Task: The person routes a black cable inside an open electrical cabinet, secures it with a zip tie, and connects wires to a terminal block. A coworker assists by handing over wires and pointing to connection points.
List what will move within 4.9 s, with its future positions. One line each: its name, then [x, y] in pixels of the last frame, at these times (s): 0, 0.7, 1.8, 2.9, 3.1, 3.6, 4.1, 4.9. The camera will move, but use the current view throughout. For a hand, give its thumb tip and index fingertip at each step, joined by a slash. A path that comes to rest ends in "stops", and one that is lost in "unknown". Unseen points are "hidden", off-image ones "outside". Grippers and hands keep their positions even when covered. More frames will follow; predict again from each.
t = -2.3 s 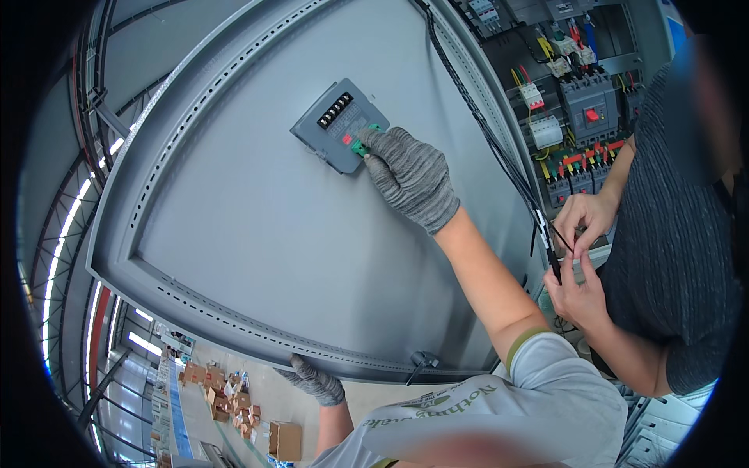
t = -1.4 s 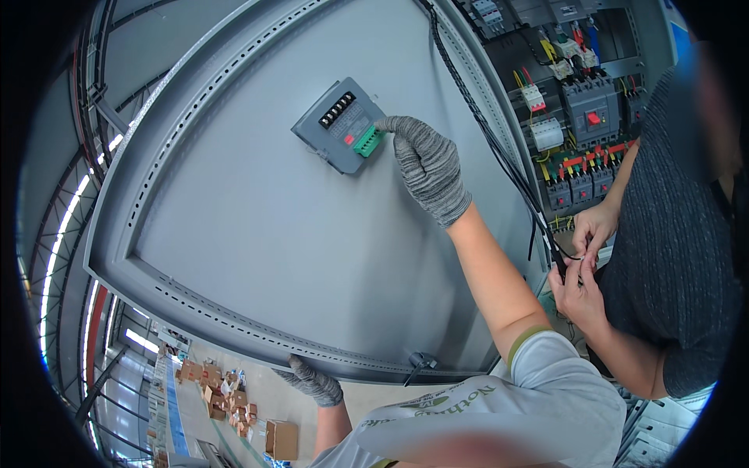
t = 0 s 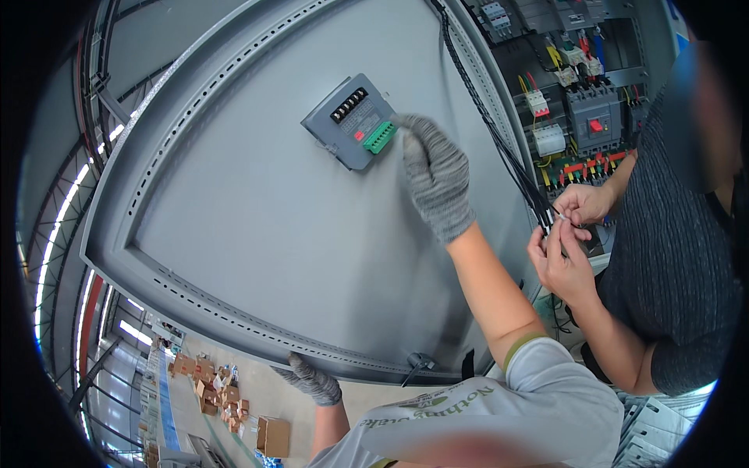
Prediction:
right hand: [397, 140]/[397, 115] [346, 189]/[367, 137] [411, 176]/[414, 148] [404, 188]/[407, 164] [403, 188]/[406, 165] [399, 208]/[405, 185] [471, 302]/[474, 283] [525, 358]/[527, 347]

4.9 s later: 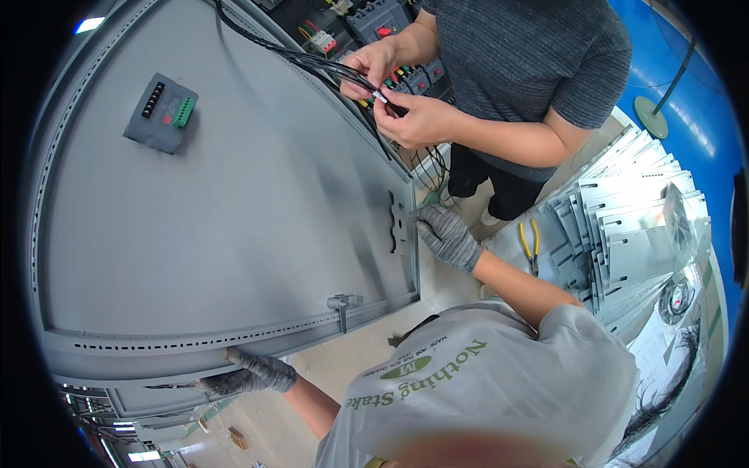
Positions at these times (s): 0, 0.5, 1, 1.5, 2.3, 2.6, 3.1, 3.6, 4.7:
bundle of black wires with white labels: [330, 67] [332, 79] [331, 79] [330, 77] [325, 73] [343, 63] [350, 57] [338, 65] [317, 82]
left hand: [224, 350]/[199, 372] [255, 342]/[234, 359] [261, 339]/[237, 343] [255, 331]/[234, 331] [264, 273]/[259, 258] stops
right hand: [421, 225]/[416, 216] [459, 175]/[459, 163] [444, 177]/[448, 156] [437, 195]/[432, 183] [440, 195]/[437, 173] [459, 189]/[450, 174] [465, 143]/[462, 127] [454, 107]/[447, 96] [358, 91]/[354, 102]

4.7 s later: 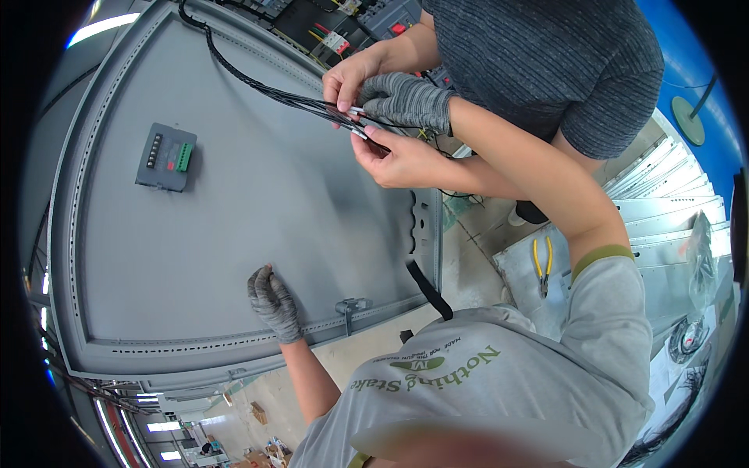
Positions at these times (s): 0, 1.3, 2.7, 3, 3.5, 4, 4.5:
left hand: [271, 279]/[268, 267] [272, 280]/[269, 269] [231, 338]/[209, 348] [223, 336]/[210, 345] [217, 333]/[208, 344] [221, 339]/[211, 347] [221, 340]/[211, 348]
right hand: [346, 118]/[345, 128] [374, 121]/[370, 109] [344, 263]/[336, 257] [243, 220]/[235, 212] [199, 147]/[195, 141] [198, 229]/[184, 181] [182, 227]/[183, 172]

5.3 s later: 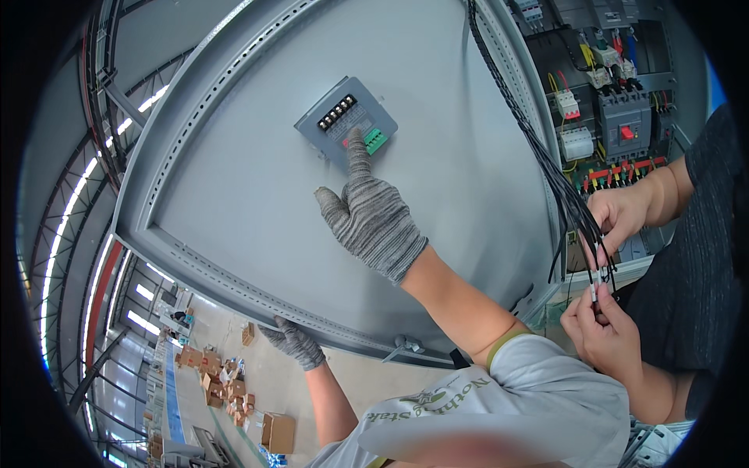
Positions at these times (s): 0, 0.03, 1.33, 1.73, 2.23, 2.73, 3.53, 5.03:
left hand: [277, 316]/[262, 309] [277, 316]/[262, 309] [270, 302]/[252, 309] [270, 300]/[255, 307] [270, 303]/[252, 308] [279, 303]/[264, 304] [279, 305]/[258, 301] [266, 305]/[250, 310]
right hand: [326, 198]/[365, 131] [327, 197]/[365, 131] [370, 270]/[369, 266] [373, 277]/[374, 273] [579, 281]/[562, 262] [557, 268]/[534, 266] [375, 107]/[393, 86] [413, 140]/[421, 137]

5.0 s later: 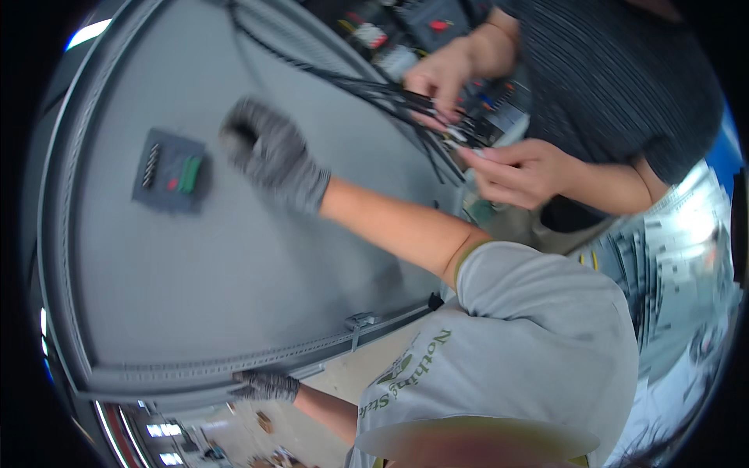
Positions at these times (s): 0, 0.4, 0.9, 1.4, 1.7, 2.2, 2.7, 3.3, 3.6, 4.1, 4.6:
left hand: [232, 372]/[228, 387] [228, 364]/[224, 381] [228, 365]/[226, 380] [228, 364]/[224, 378] [229, 363]/[224, 377] [229, 363]/[224, 379] [235, 367]/[215, 385] [269, 332]/[252, 326] stops
right hand: [228, 144]/[233, 137] [320, 265]/[319, 259] [331, 289]/[330, 284] [329, 306]/[329, 301] [331, 312]/[330, 306] [331, 313]/[330, 306] [334, 309]/[331, 301] [338, 308]/[335, 300] stops

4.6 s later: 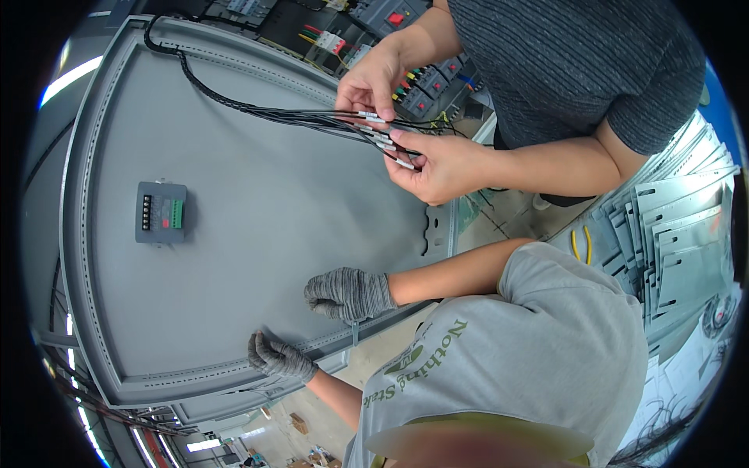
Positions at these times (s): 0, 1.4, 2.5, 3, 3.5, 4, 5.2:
bundle of black wires with white labels: [322, 121] [324, 128] [314, 137] [308, 142] [306, 138] stops
left hand: [266, 340]/[258, 334] [365, 185]/[378, 172] [339, 175]/[332, 170] [355, 172]/[346, 167] [356, 169]/[348, 160] [356, 171]/[349, 165] [356, 176]/[354, 162]
right hand: [319, 309]/[317, 303] [385, 167]/[390, 175] [398, 170]/[383, 183] [395, 227]/[379, 215] [394, 211]/[378, 207] [390, 242]/[382, 224] [385, 253]/[388, 247]

